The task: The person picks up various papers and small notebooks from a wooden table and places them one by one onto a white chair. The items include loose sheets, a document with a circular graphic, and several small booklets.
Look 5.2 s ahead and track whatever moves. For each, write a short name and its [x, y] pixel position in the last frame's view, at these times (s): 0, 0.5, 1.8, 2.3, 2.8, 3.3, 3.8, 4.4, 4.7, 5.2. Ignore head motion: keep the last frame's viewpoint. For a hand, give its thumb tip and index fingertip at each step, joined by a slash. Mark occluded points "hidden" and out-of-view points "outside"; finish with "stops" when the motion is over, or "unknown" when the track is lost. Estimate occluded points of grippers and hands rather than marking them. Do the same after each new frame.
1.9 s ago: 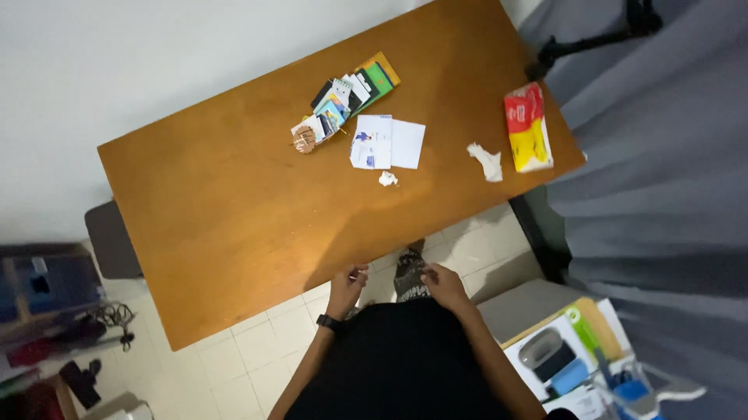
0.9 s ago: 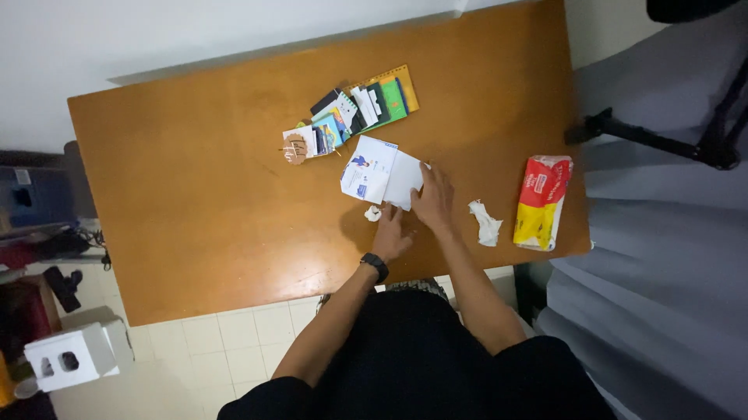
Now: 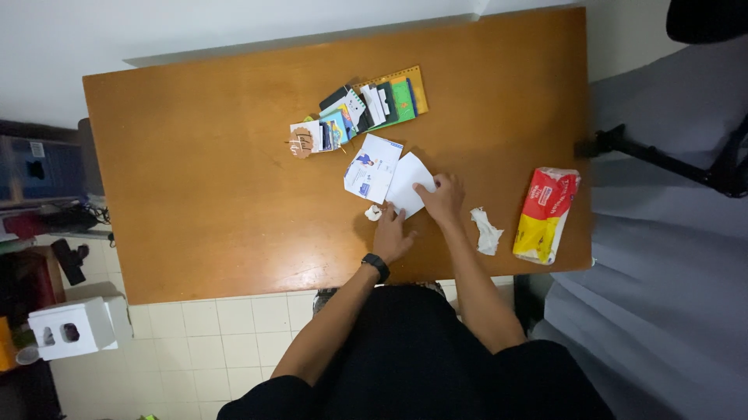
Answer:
plain white folded paper: [409, 184] [442, 214] outside outside outside outside stops
left hand: [416, 232]/[404, 208] [412, 238]/[403, 220] outside outside outside outside outside [280, 385]/[287, 378] [286, 392]/[295, 385] [315, 336]/[320, 328]
right hand: [417, 182]/[430, 181] [462, 224]/[466, 229] outside outside outside outside outside outside outside/[339, 413] [383, 356]/[384, 347]

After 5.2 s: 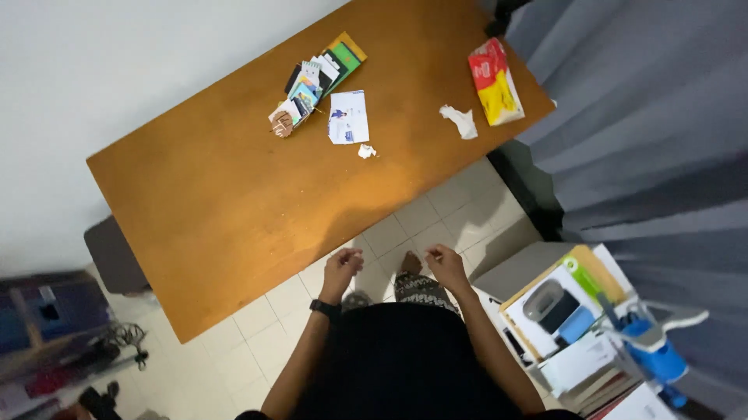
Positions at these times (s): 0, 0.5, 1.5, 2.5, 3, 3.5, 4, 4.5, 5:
white envelope with blue print: [348, 118] [348, 118] [356, 106] [516, 257] [524, 352] [522, 400] [568, 385] [579, 371] [577, 370]
left hand: [360, 256]/[362, 252] [351, 174]/[346, 170] [341, 114]/[335, 105] [492, 280]/[501, 255] [528, 358]/[520, 335] [518, 409]/[512, 390] [422, 396]/[419, 389] [422, 414]/[418, 410] outside/[423, 419]
right hand: [429, 254]/[427, 251] [395, 172]/[395, 167] [358, 107]/[362, 113] [528, 268]/[522, 267] [552, 382]/[547, 380] outside [571, 407]/[571, 405] [589, 390]/[586, 387] [536, 401]/[529, 401]

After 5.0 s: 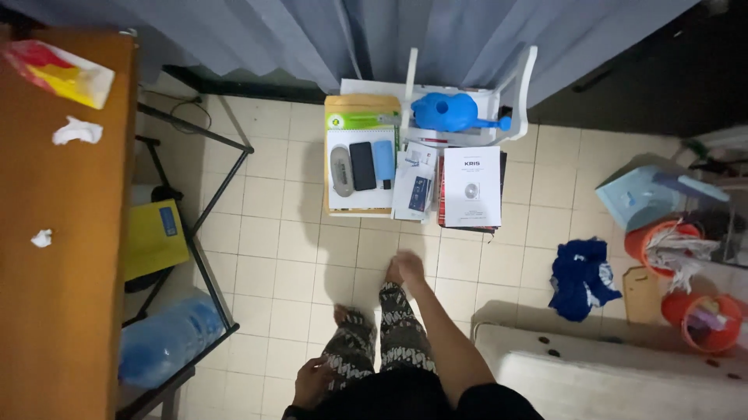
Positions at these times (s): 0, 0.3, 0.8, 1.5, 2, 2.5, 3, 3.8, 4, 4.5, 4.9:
yellow packet: outside outside outside outside outside outside outside outside outside [31, 186] [27, 184]
green illustrated booklet: outside outside outside outside outside outside outside outside outside [2, 192] outside
left hand: [329, 365]/[329, 360] [311, 382]/[313, 373] outside [234, 386]/[236, 380] [151, 329]/[162, 321] [49, 291]/[63, 284] outside/[12, 248] outside outside outside/[1, 209] outside
right hand: [395, 252]/[396, 257] [392, 330]/[398, 328] [374, 342]/[380, 341] [301, 279]/[307, 273] [230, 248]/[237, 243] [71, 251]/[84, 244] outside outside outside outside outside

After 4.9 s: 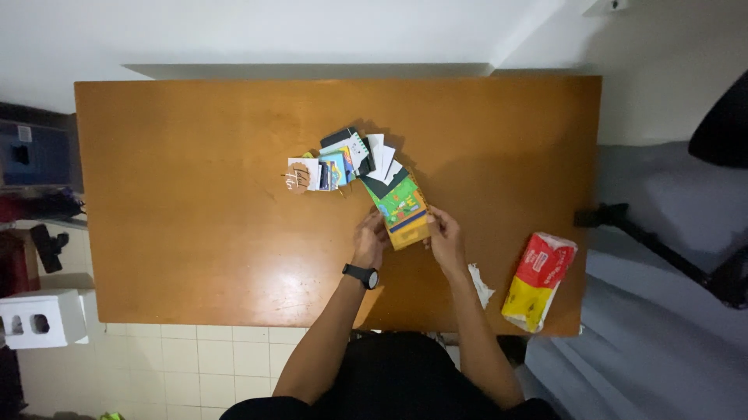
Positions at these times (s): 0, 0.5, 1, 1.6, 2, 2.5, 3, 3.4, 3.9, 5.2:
yellow packet: [409, 231] [421, 249] [401, 312] outside outside outside outside stops
left hand: [384, 212]/[382, 208] [405, 246]/[400, 237] [388, 310]/[392, 294] outside outside outside outside outside outside [296, 377]/[302, 368]
right hand: [430, 218]/[429, 210] [448, 267]/[447, 259] [414, 345]/[426, 333] outside outside outside outside outside outside [356, 405]/[361, 390]

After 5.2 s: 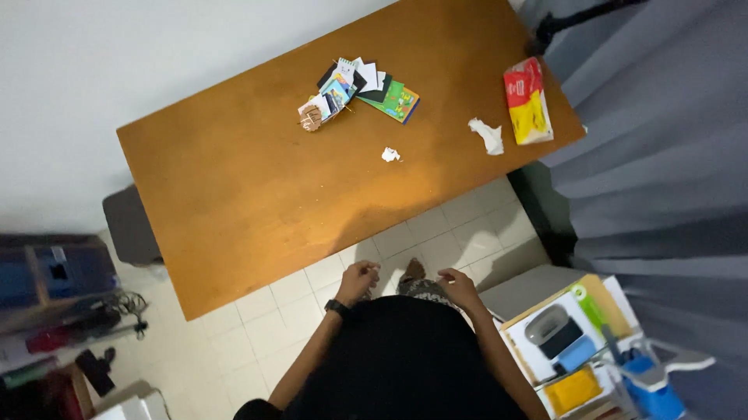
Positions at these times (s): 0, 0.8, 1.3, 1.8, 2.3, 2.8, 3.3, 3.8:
dark blue patterned notebook: [413, 111] [413, 111] [413, 111] hidden hidden hidden hidden [418, 138]
green illustrated booklet: [399, 102] [399, 102] [399, 102] [389, 102] [393, 106] [392, 107] [391, 118] [396, 126]
left hand: [376, 271]/[378, 267] [366, 192]/[368, 192] [370, 148]/[367, 148] [384, 97]/[372, 109] [383, 94]/[372, 102] [382, 94]/[372, 102] [383, 113]/[375, 119] [386, 130]/[383, 137]
right hand: [439, 279]/[437, 271] [397, 181]/[397, 179] [391, 125]/[395, 115] [384, 73]/[392, 59] [382, 75]/[393, 74] [381, 82]/[394, 77] [385, 92]/[391, 88] [400, 101]/[394, 100]

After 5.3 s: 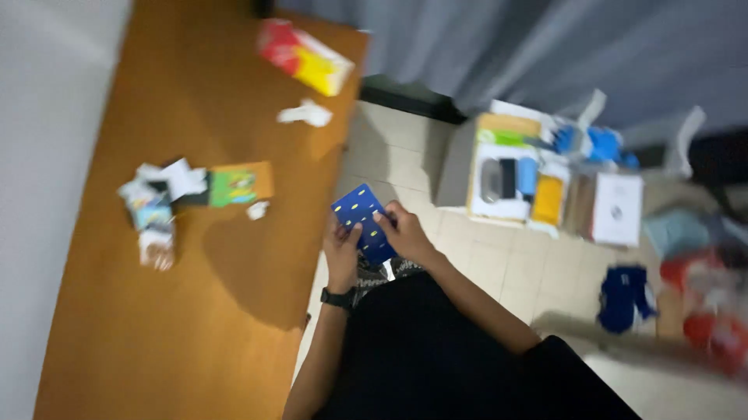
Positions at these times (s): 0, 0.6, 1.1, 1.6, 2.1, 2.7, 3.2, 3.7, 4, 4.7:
dark blue patterned notebook: [366, 224] [554, 282] [630, 314] [613, 282] [600, 244] [565, 212] [557, 192] [555, 199] stops
left hand: [365, 220]/[353, 209] [572, 272]/[547, 254] [643, 304]/[614, 284] [635, 274]/[596, 253] [637, 238]/[592, 216] [512, 257]/[508, 248] [446, 312]/[452, 313] [466, 320]/[465, 318] [437, 330]/[433, 322] [356, 353]/[355, 342]
right hand: [374, 215]/[384, 218] [572, 291]/[571, 286] [677, 325]/[666, 322] [643, 288]/[639, 283] [621, 274]/[616, 268] [582, 230]/[581, 225] [570, 200]/[566, 203] [526, 288]/[520, 284] [520, 316]/[514, 317] [413, 302]/[411, 298]

